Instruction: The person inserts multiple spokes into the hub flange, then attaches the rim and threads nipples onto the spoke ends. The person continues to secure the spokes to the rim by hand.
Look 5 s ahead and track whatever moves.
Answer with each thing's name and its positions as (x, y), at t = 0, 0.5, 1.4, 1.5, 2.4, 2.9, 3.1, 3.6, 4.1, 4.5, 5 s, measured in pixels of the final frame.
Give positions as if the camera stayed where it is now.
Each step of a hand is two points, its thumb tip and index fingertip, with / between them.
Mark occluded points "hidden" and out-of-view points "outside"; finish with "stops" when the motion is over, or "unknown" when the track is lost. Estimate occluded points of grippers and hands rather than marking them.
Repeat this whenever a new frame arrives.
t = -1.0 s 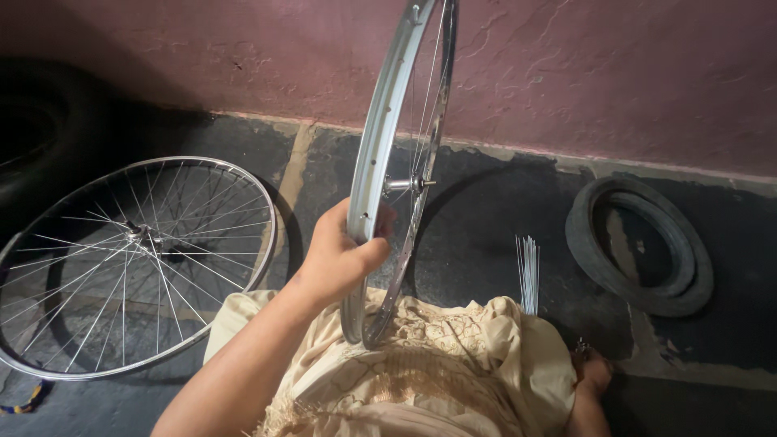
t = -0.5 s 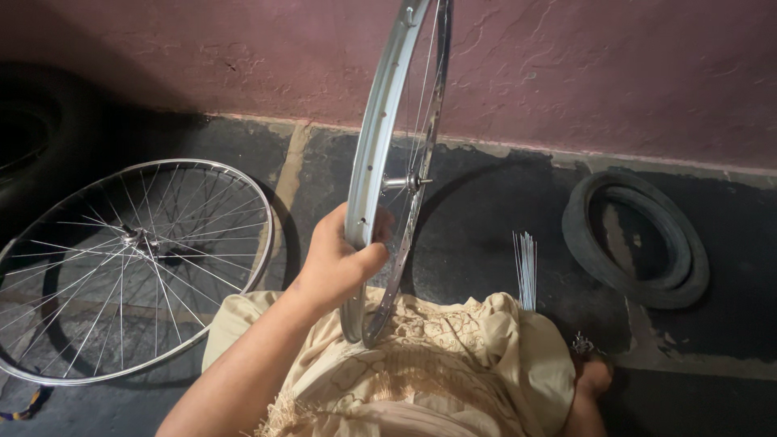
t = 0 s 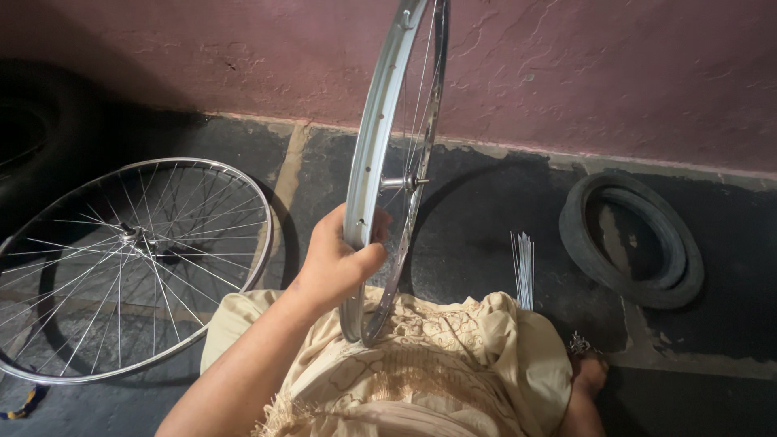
partly laced silver wheel rim with hub: (388, 174) (399, 177) (412, 178) (411, 178) (412, 229) (413, 238) (413, 239) (405, 238) (407, 238) (409, 235) (371, 228)
small metal spoke nipple: hidden (519, 250) (375, 263) (373, 263) hidden hidden (389, 353) hidden hidden hidden hidden
left hand: (378, 248)/(382, 225) (391, 256)/(394, 235) (408, 270)/(404, 242) (406, 271)/(401, 247) (409, 315)/(407, 289) (413, 332)/(411, 305) (414, 334)/(411, 308) (408, 337)/(401, 315) (405, 336)/(403, 312) (409, 334)/(402, 310) (368, 222)/(368, 207)
right hand: (582, 341)/(590, 347) (527, 252)/(528, 242) (383, 265)/(385, 259) (377, 271)/(379, 255) (376, 337)/(390, 319) (402, 364)/(391, 349) (383, 353)/(392, 349) (385, 352)/(382, 347) (399, 371)/(385, 355) (380, 366)/(375, 351) (434, 267)/(440, 260)

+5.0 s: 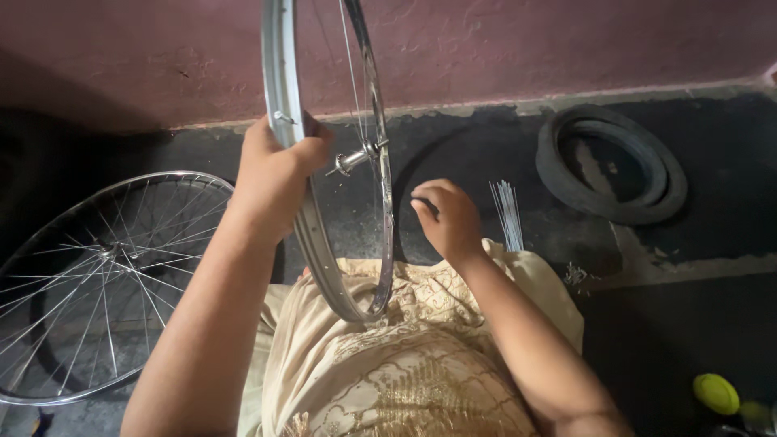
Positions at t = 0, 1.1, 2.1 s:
partly laced silver wheel rim with hub: (330, 152) (330, 136) (371, 144)
left hand: (324, 143)/(323, 131) (334, 91)/(326, 71) (380, 231)/(375, 170)
right hand: (411, 200)/(416, 193) (369, 192)/(371, 196) (386, 243)/(374, 242)

